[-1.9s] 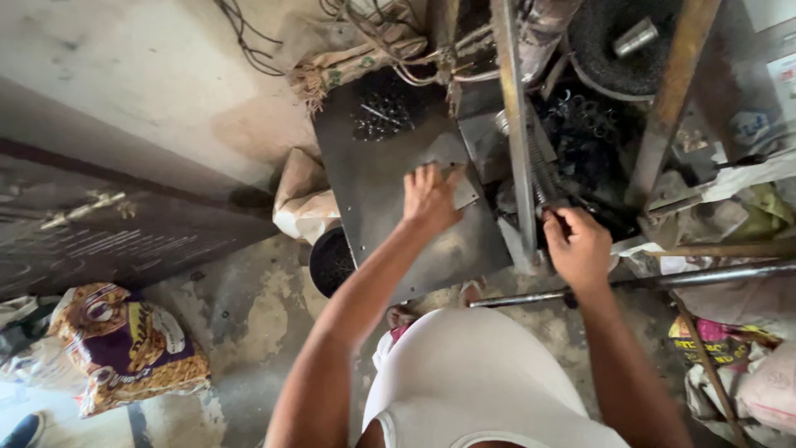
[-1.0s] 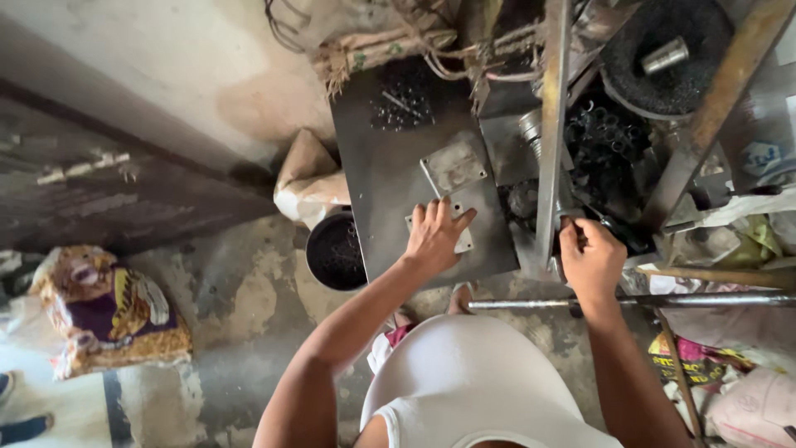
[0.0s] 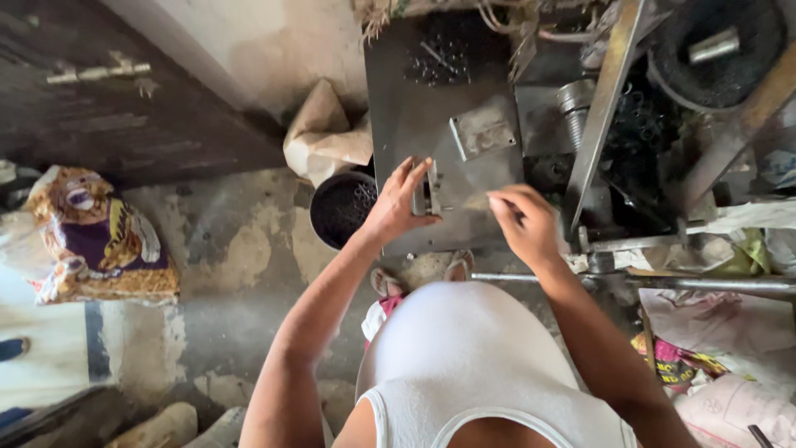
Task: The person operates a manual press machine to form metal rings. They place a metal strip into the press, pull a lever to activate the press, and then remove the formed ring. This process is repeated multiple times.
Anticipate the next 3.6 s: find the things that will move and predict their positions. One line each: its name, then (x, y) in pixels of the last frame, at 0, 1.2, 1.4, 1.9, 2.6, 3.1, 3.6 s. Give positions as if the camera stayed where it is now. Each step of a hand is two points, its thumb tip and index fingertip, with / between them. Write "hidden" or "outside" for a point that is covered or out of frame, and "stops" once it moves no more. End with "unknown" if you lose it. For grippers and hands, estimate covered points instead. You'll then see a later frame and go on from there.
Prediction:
steel mold block with guide pins: (427, 189) (428, 187) (429, 188) (434, 181) (460, 166) (532, 92) (534, 80)
flat steel mold plate: (483, 129) (478, 129) (478, 132) (466, 184) (472, 171) (544, 96) hidden
left hand: (436, 224)/(426, 160) (438, 216)/(410, 169) (440, 218)/(411, 170) (437, 213)/(417, 159) (467, 190)/(448, 159) (532, 120)/(506, 92) (542, 91)/(529, 93)
right hand: (496, 202)/(495, 196) (491, 128)/(486, 98) (504, 138)/(467, 102) (470, 208)/(446, 147) (565, 211)/(571, 200) (607, 195)/(615, 193) (613, 197)/(618, 200)

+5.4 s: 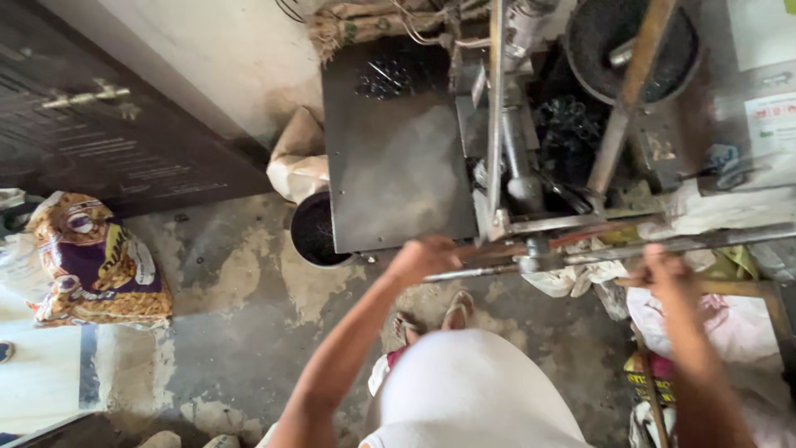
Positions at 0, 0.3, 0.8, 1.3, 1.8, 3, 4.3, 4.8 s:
long steel press handle bar: (578, 258) (571, 260) (533, 263) (551, 272) (538, 269) stops
small black switch lever: hidden hidden hidden (693, 173) (670, 150) (660, 128) (662, 129) (669, 126)
left hand: (444, 261)/(452, 249) (451, 296)/(440, 276) (439, 295)/(409, 280) (471, 303)/(444, 291) (470, 293)/(459, 275) (474, 295)/(456, 287) stops
right hand: (657, 245)/(644, 261) (742, 208)/(737, 206) (691, 208)/(682, 205) (685, 223)/(680, 222) (668, 149)/(674, 133) (661, 123)/(656, 120) (665, 121)/(661, 118) (674, 117)/(665, 114)

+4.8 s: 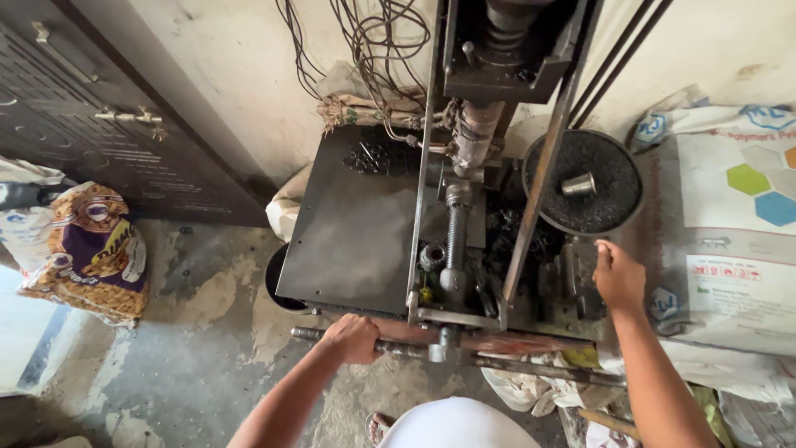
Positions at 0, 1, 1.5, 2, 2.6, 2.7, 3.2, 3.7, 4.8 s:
steel mold block with guide pins: hidden hidden hidden hidden (456, 175) (456, 175) (456, 175) (456, 175) (352, 191)
long steel press handle bar: (448, 353) (453, 364) (456, 354) (463, 358) (408, 337) (393, 334) (479, 363) (504, 378) (504, 378)
small black switch lever: (602, 254) (621, 334) (622, 328) (633, 302) hidden hidden hidden hidden hidden
left hand: (378, 353)/(370, 344) (378, 362)/(380, 348) (341, 343)/(336, 332) (341, 344)/(336, 332) (372, 307)/(379, 301) (362, 276)/(366, 268) (364, 264)/(366, 252) (426, 208)/(421, 186) (354, 215)/(334, 190)
right hand: (601, 246)/(598, 242) (631, 322)/(622, 310) (641, 317)/(626, 320) (657, 370)/(651, 385) (452, 337)/(434, 325) (323, 323)/(308, 312) (523, 364)/(527, 358) (497, 207)/(503, 200) (349, 193)/(372, 189)

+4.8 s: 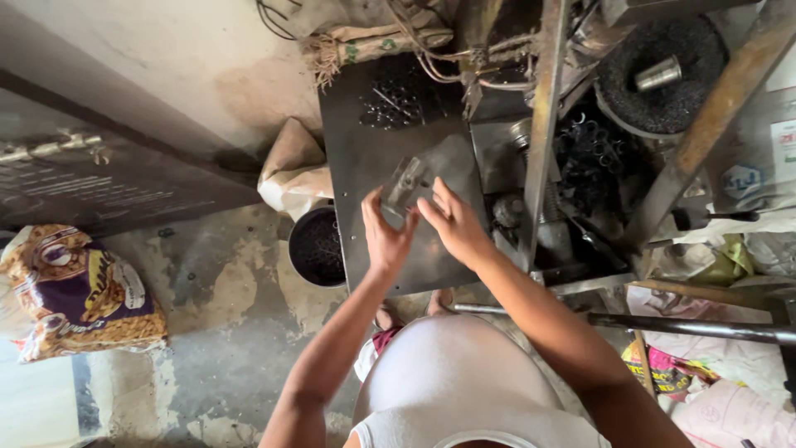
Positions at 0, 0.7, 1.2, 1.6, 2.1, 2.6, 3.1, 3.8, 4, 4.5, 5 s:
steel mold block with guide pins: (403, 184) (432, 183) (437, 163) (421, 216) (384, 224) (381, 225) (385, 228) (383, 228) (385, 226) (408, 221) (461, 139)
flat steel mold plate: (417, 190) hidden hidden (438, 164) (438, 164) (438, 164) (434, 171) (420, 228) (409, 231) (424, 225) (475, 140)
left hand: (415, 211)/(381, 189) (454, 209)/(443, 151) (457, 199)/(462, 139) (433, 243)/(446, 198) (401, 255)/(385, 203) (385, 244)/(363, 213) (378, 239)/(364, 218) (373, 234)/(363, 212) (377, 226)/(370, 204) (423, 262)/(393, 221) (466, 165)/(440, 136)
right hand: (424, 202)/(435, 179) (448, 168)/(452, 167) (469, 204)/(461, 194) (471, 211)/(461, 204) (415, 215)/(418, 210) (422, 202)/(425, 198) (449, 168)/(433, 144) (432, 250)/(401, 203) (411, 261)/(395, 204) (422, 255)/(432, 211) (542, 231)/(547, 220)

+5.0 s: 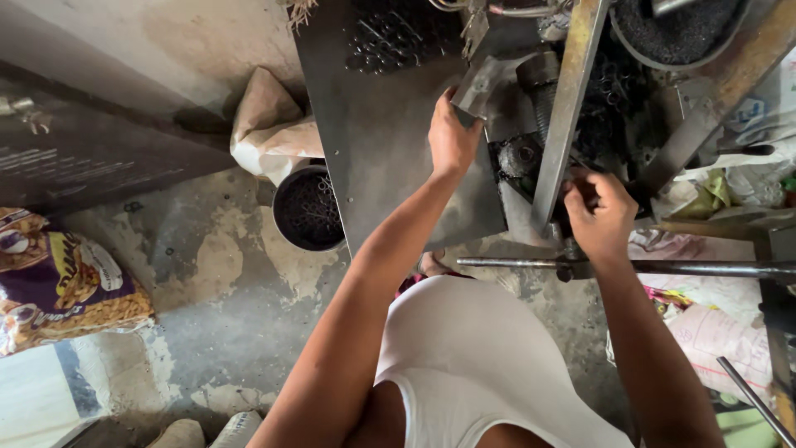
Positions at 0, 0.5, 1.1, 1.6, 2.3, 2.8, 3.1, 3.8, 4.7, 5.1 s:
steel mold block with guide pins: (474, 87) (486, 45) (512, 39) hidden hidden hidden hidden hidden hidden hidden
long steel press handle bar: (616, 266) (616, 266) (648, 257) (529, 266) (605, 243) (564, 233) (538, 239) (556, 253) stops
small black switch lever: hidden hidden hidden hidden hidden hidden (760, 159) (760, 159) (720, 97) (730, 100)
left hand: (479, 117)/(448, 85) (495, 64)/(495, 69) (465, 128)/(462, 98) (392, 198)/(384, 176) (490, 294)/(476, 265) (473, 291)/(448, 269) (473, 314)/(438, 285) (518, 300)/(510, 276) (521, 304)/(499, 306) (528, 302)/(502, 295)
right hand: (571, 186)/(577, 173) (578, 183)/(583, 186) (752, 267)/(743, 246) (660, 240)/(667, 223) (759, 213)/(758, 216) (752, 190)/(742, 181) (697, 187)/(697, 191) (774, 164)/(793, 150) (713, 88)/(703, 87) (723, 91)/(713, 86)

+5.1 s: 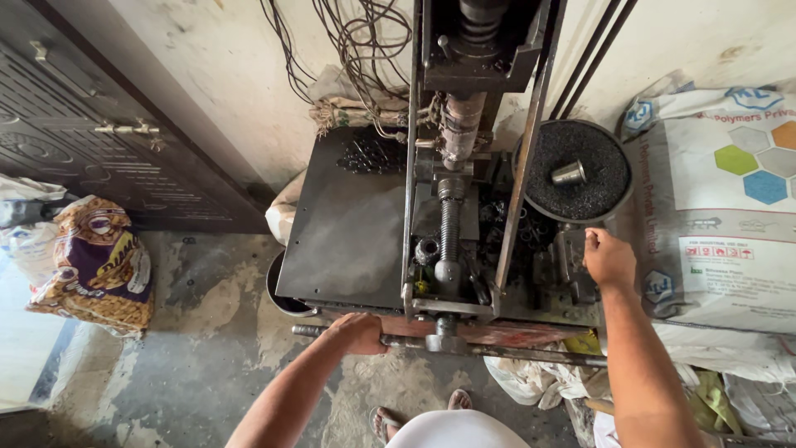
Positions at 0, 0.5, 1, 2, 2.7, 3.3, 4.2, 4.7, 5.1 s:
small black switch lever: (592, 240) (594, 240) (596, 240) (604, 235) (604, 295) (601, 310) (603, 306) (608, 303) hidden
left hand: (388, 353)/(374, 342) (389, 350)/(373, 343) (388, 348)/(371, 341) (384, 343)/(374, 340) (375, 341)/(377, 332) (376, 337)/(380, 325) (373, 339)/(368, 325) stops
right hand: (589, 234)/(586, 230) (590, 233)/(588, 231) (593, 232)/(590, 230) (609, 230)/(606, 223) (600, 289)/(602, 281) (613, 297)/(603, 292) (614, 296)/(602, 288) (617, 287)/(615, 288) (609, 172)/(612, 168)

